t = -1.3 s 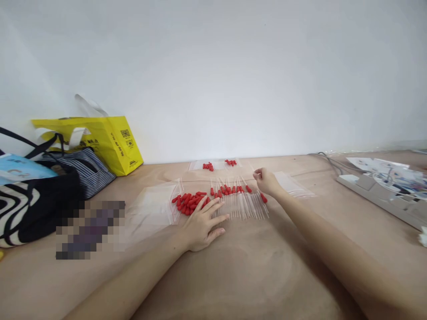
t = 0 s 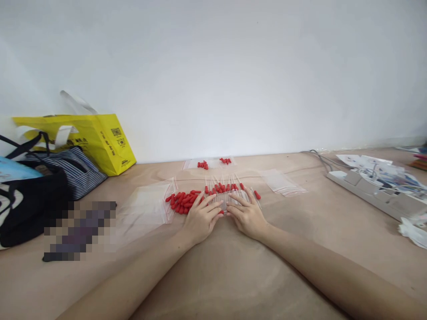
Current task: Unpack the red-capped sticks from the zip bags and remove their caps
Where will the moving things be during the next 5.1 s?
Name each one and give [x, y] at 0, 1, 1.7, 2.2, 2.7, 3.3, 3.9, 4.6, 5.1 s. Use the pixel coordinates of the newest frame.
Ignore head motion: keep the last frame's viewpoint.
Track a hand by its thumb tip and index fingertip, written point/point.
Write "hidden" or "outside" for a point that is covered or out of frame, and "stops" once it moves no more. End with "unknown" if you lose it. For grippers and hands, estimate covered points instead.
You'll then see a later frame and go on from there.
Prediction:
red cap: [222, 212] [205, 205] [167, 195] hidden hidden hidden hidden hidden hidden
thin clear stick: [228, 212] [243, 190] hidden hidden hidden hidden hidden hidden hidden
red cap: [242, 186] [242, 186] [242, 186] [242, 186] [228, 193] [217, 208] [219, 210] [212, 207] [172, 188]
thin clear stick: hidden hidden hidden [240, 180] [236, 186] [227, 207] [226, 211] [228, 207] hidden
left hand: [221, 214]/[225, 212] [202, 200]/[201, 194] [178, 191]/[174, 195] [182, 190]/[180, 193] [216, 211]/[216, 202] [217, 208]/[219, 207] [217, 211]/[221, 210] [211, 207]/[212, 208] [184, 189]/[180, 191]
right hand: [230, 213]/[224, 213] [245, 193]/[242, 192] [248, 186]/[249, 187] [242, 187]/[242, 187] [233, 189]/[232, 188] [230, 208]/[229, 206] [228, 211]/[225, 212] [232, 206]/[231, 206] [228, 196]/[226, 190]

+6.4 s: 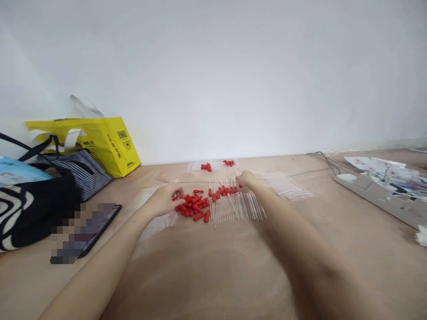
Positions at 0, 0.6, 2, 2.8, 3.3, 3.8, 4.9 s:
red cap: [229, 199] [225, 210] [225, 214] [208, 207] [181, 214] hidden hidden
thin clear stick: hidden [236, 207] [232, 214] [248, 197] hidden hidden hidden
red cap: hidden hidden hidden hidden [235, 189] hidden [227, 214]
left hand: [186, 201]/[184, 200] [226, 211]/[227, 210] [220, 215]/[225, 218] [206, 209]/[209, 207] [189, 218]/[190, 216] [187, 221]/[183, 217] [225, 215]/[228, 213]

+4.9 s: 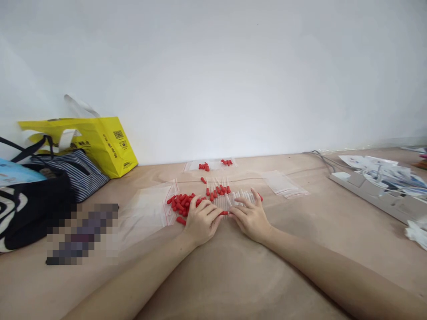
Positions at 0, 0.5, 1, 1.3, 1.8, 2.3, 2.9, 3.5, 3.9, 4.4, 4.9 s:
red cap: [224, 213] [225, 217] [212, 213] [199, 204] [176, 207] hidden hidden hidden hidden hidden hidden
thin clear stick: [231, 212] [230, 216] [234, 209] [250, 191] hidden hidden hidden hidden hidden hidden hidden
red cap: hidden hidden hidden [228, 189] [228, 189] [230, 183] [227, 210] [226, 212] [227, 215] [206, 211] [179, 194]
thin clear stick: hidden hidden hidden hidden hidden [230, 171] [236, 206] [231, 212] [232, 215] [242, 209] [242, 190]
left hand: [222, 214]/[225, 213] [220, 216]/[229, 216] [209, 212]/[212, 213] [198, 205]/[200, 202] [181, 220]/[181, 213] [212, 215]/[212, 216] [224, 210]/[226, 208] [224, 213]/[228, 209] [221, 215]/[227, 215] [208, 211]/[212, 214] [191, 194]/[189, 195]
right hand: [231, 214]/[228, 213] [233, 216]/[228, 218] [240, 208]/[236, 208] [249, 188]/[247, 189] [238, 187]/[241, 187] [228, 177]/[228, 181] [233, 209]/[231, 208] [233, 213]/[229, 212] [234, 215]/[230, 215] [242, 208]/[241, 209] [241, 189]/[241, 186]

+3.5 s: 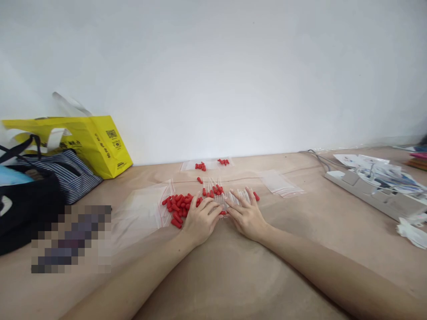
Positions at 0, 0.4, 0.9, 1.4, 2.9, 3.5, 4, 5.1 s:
red cap: [223, 212] [223, 216] [202, 212] [174, 195] hidden hidden hidden hidden
thin clear stick: [228, 212] [229, 215] [239, 210] [239, 190] hidden hidden hidden hidden
red cap: hidden hidden hidden hidden [207, 202] [215, 214] [216, 218] [168, 204]
thin clear stick: hidden hidden hidden hidden [207, 190] [223, 214] [222, 217] hidden
left hand: [221, 214]/[224, 210] [218, 216]/[224, 216] [205, 212]/[209, 214] [186, 195]/[185, 196] [209, 203]/[209, 211] [216, 215]/[216, 213] [212, 218]/[216, 220] [178, 213]/[175, 209]
right hand: [229, 213]/[225, 213] [231, 215]/[227, 215] [239, 209]/[237, 210] [238, 189]/[238, 186] [223, 213]/[225, 213] [225, 215]/[221, 213] [224, 217]/[222, 218] unknown

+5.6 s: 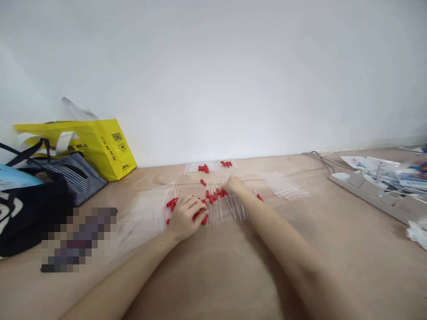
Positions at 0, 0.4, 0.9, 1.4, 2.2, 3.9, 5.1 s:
red cap: [225, 192] [230, 191] [221, 207] [222, 214] [213, 214] hidden hidden
thin clear stick: [223, 185] [229, 178] [232, 201] [228, 213] [233, 212] hidden hidden
red cap: hidden hidden hidden hidden [222, 193] hidden [224, 215]
left hand: [206, 209]/[205, 210] [211, 215]/[212, 217] [221, 211]/[222, 203] [223, 213]/[223, 212] [211, 214]/[214, 215] [212, 215]/[216, 207] [222, 216]/[226, 214]
right hand: [224, 188]/[227, 186] [223, 186]/[224, 185] [227, 202]/[226, 203] [232, 214]/[224, 213] [237, 213]/[234, 213] unknown

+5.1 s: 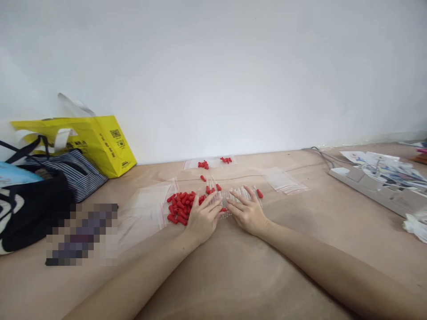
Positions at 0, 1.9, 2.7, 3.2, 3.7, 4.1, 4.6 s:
red cap: [223, 210] [167, 201] hidden hidden hidden hidden hidden
red cap: [219, 188] [219, 187] [221, 198] [218, 207] [223, 212] [222, 214] [208, 209]
thin clear stick: hidden [216, 181] [220, 181] [228, 197] [229, 211] [228, 213] [236, 209]
left hand: [221, 211]/[226, 209] [172, 208]/[170, 201] [219, 207]/[218, 198] [216, 210]/[219, 207] [220, 212]/[225, 211] [218, 213]/[224, 215] [208, 207]/[213, 208]
right hand: [232, 209]/[225, 210] [222, 188]/[222, 186] [220, 190]/[218, 196] [235, 205]/[235, 191] [235, 210]/[226, 212] [234, 211]/[226, 214] [237, 208]/[233, 210]

